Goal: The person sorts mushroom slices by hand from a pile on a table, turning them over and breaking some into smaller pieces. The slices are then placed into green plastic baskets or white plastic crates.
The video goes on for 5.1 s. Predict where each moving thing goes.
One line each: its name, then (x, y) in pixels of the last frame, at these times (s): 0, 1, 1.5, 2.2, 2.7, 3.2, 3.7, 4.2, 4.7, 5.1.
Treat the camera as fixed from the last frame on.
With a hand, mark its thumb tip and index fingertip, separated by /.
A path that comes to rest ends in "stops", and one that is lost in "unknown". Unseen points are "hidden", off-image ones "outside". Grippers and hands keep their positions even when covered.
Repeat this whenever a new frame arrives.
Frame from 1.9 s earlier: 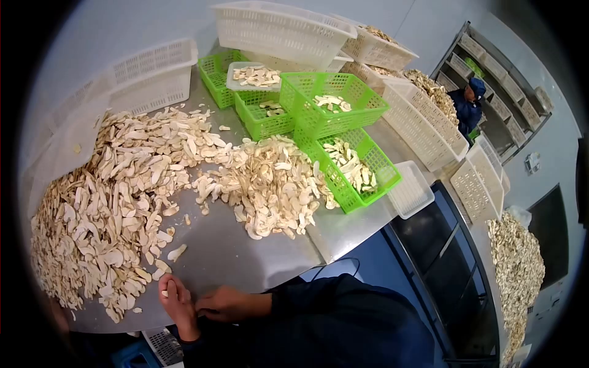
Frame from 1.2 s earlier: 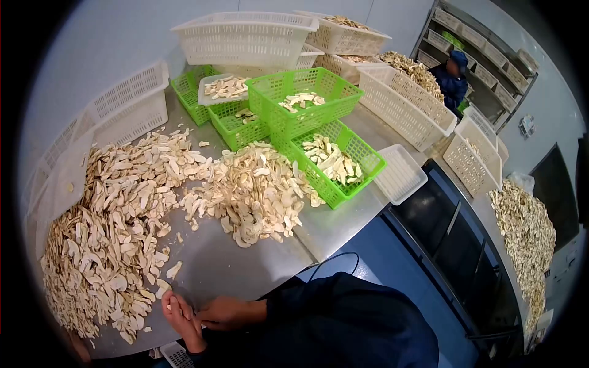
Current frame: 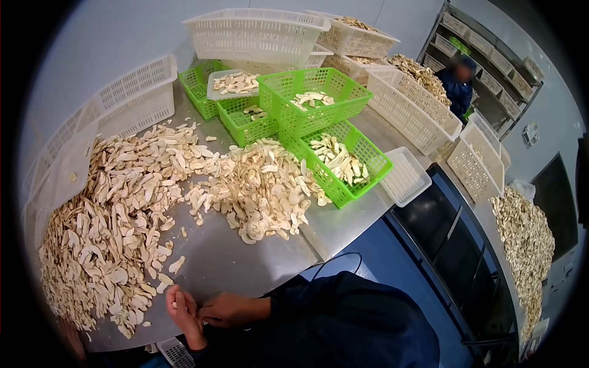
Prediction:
small pale mushroom slice: (175, 305) (173, 306) (188, 298) (211, 286) (213, 282) (213, 282) (211, 282) (200, 294) (198, 297) (198, 280)
narrow oblong mushroom slice: (177, 264) (177, 264) (177, 264) (177, 264) (177, 264) (177, 264) (177, 264) (177, 264) (194, 246) (207, 232)
left hand: (177, 290)/(177, 285) (175, 293)/(176, 286) (186, 294)/(185, 282) (213, 278)/(215, 267) (216, 274)/(217, 265) (215, 275)/(217, 266) (215, 273)/(216, 265) (199, 282)/(198, 278) (196, 284)/(196, 281) (201, 273)/(201, 265)
right hand: (211, 322)/(206, 320) (209, 323)/(204, 319) (208, 321)/(203, 318) (236, 302)/(231, 301) (236, 302)/(232, 302) (238, 301)/(234, 300) (237, 300)/(231, 299) (232, 277)/(223, 273) (199, 265)/(190, 261) (215, 229)/(215, 227)

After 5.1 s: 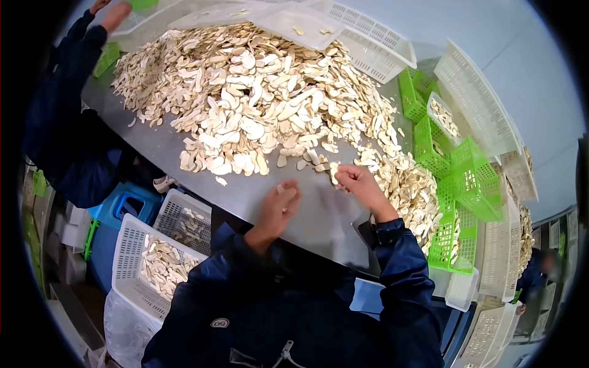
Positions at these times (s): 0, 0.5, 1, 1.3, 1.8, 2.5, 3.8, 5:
small pale mushroom slice: (280, 190) (289, 199) (284, 205) (287, 206) (290, 207) (282, 199) stops
narrow oblong mushroom slice: (334, 173) (301, 194) (292, 200) (294, 201) (297, 203) hidden hidden hidden
long flat mushroom slice: hidden hidden hidden hidden (318, 153) (309, 186) (304, 179) hidden
broad white mushroom slice: hidden hidden hidden hidden hidden (329, 174) (320, 176) (295, 160)
left hand: (291, 188)/(297, 184) (273, 179)/(298, 175) (283, 185)/(297, 184) (286, 186)/(302, 183) (290, 189)/(301, 183) (298, 193)/(300, 194) stops
right hand: (337, 177)/(335, 175) (316, 170)/(314, 165) (301, 165)/(297, 154) (339, 163)/(336, 159) (323, 162)/(325, 144) (334, 168)/(337, 160) (324, 175)/(321, 164) (299, 167)/(304, 141)

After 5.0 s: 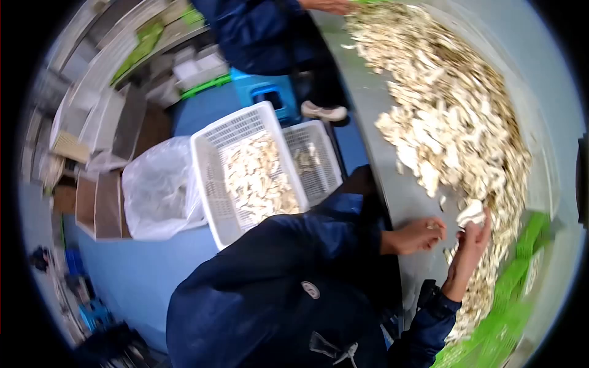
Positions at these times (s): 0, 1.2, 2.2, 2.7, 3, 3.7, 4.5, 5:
small pale mushroom slice: (431, 225) (423, 237) hidden hidden hidden hidden hidden hidden
thin cream mushroom slice: hidden hidden (424, 274) (449, 272) (445, 273) (448, 289) (474, 290) (484, 292)
left hand: (443, 232)/(443, 230) (437, 222)/(438, 215) (455, 251)/(461, 241) (446, 249)/(450, 241) (447, 260)/(454, 251) (466, 237)/(475, 227) (464, 257)/(478, 245) (382, 199)/(384, 195)
right hand: (470, 221)/(483, 207) (451, 258)/(454, 246) (438, 264)/(440, 253) (446, 279)/(450, 278) (444, 281)/(448, 282) (446, 296)/(449, 295) (473, 294)/(473, 291) (479, 298)/(476, 296)

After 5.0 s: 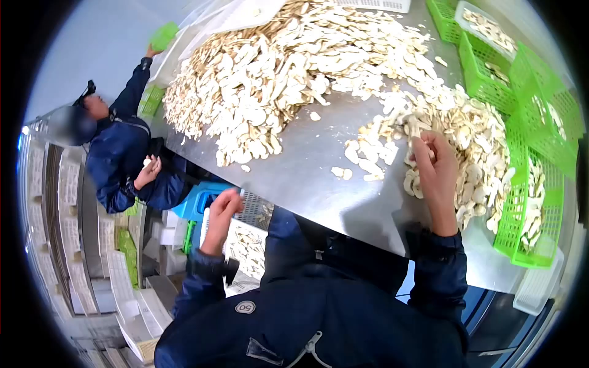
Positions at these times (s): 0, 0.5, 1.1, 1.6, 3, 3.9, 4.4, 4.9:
mushroom slice with cap and stem: hidden hidden hidden hidden hidden (341, 139) (321, 141) (323, 150)
left hand: (238, 201)/(240, 197) (230, 321)/(230, 322) unknown
right hand: (417, 141)/(419, 142) (405, 149)/(405, 157) (400, 152)/(398, 155) unknown

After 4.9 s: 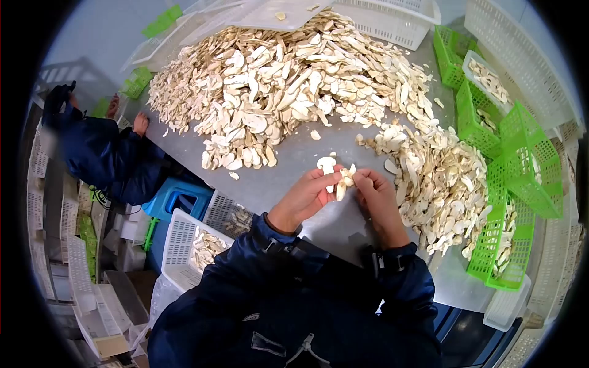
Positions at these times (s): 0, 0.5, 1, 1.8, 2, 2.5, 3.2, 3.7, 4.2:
mushroom slice with cap and stem: (328, 170) (323, 167) (315, 170) (314, 172) (314, 171) (311, 170) (331, 180) (345, 173) (202, 218)
irregular lobed mushroom slice: (344, 182) (338, 184) (337, 166) (338, 168) (339, 168) (339, 166) (330, 161) stops
left hand: (337, 173)/(344, 169) (334, 173)/(337, 168) (330, 173)/(331, 172) (333, 177)/(334, 175) (331, 175)/(333, 172) (329, 171)/(333, 166) (316, 160)/(345, 168) (339, 188)/(346, 187) (205, 231)/(210, 232)
right hand: (357, 175)/(352, 178) (352, 181)/(348, 183) (363, 174)/(358, 172) (350, 182)/(350, 179) (350, 183)/(350, 188) (356, 180)/(355, 184) (340, 189)/(344, 177) (353, 183)/(353, 177) (350, 178)/(346, 173)

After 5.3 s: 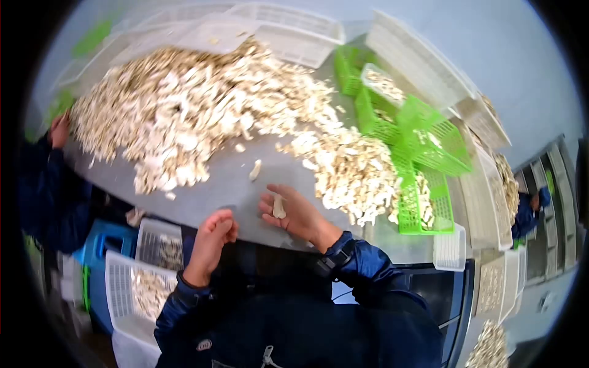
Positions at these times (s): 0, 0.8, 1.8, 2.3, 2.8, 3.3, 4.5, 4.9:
oval white mushroom slice: hidden hidden hidden hidden (222, 173) (216, 180) (218, 183) (222, 187)
large white mushroom slice: hidden hidden hidden hidden hidden (222, 115) (233, 155) (271, 114)
left hand: (227, 221)/(231, 214) (124, 270)/(126, 264) (236, 177)/(241, 175) (217, 170)/(223, 171) (206, 168)/(219, 161) (197, 170)/(221, 158) (214, 171)/(225, 168) (222, 171)/(230, 168)
right hand: (281, 185)/(270, 187) (297, 99)/(294, 92) (289, 138)/(286, 129) (209, 118)/(206, 115) (225, 121)/(225, 116) (228, 120)/(229, 117) (243, 148)/(244, 149) (288, 117)/(286, 122)

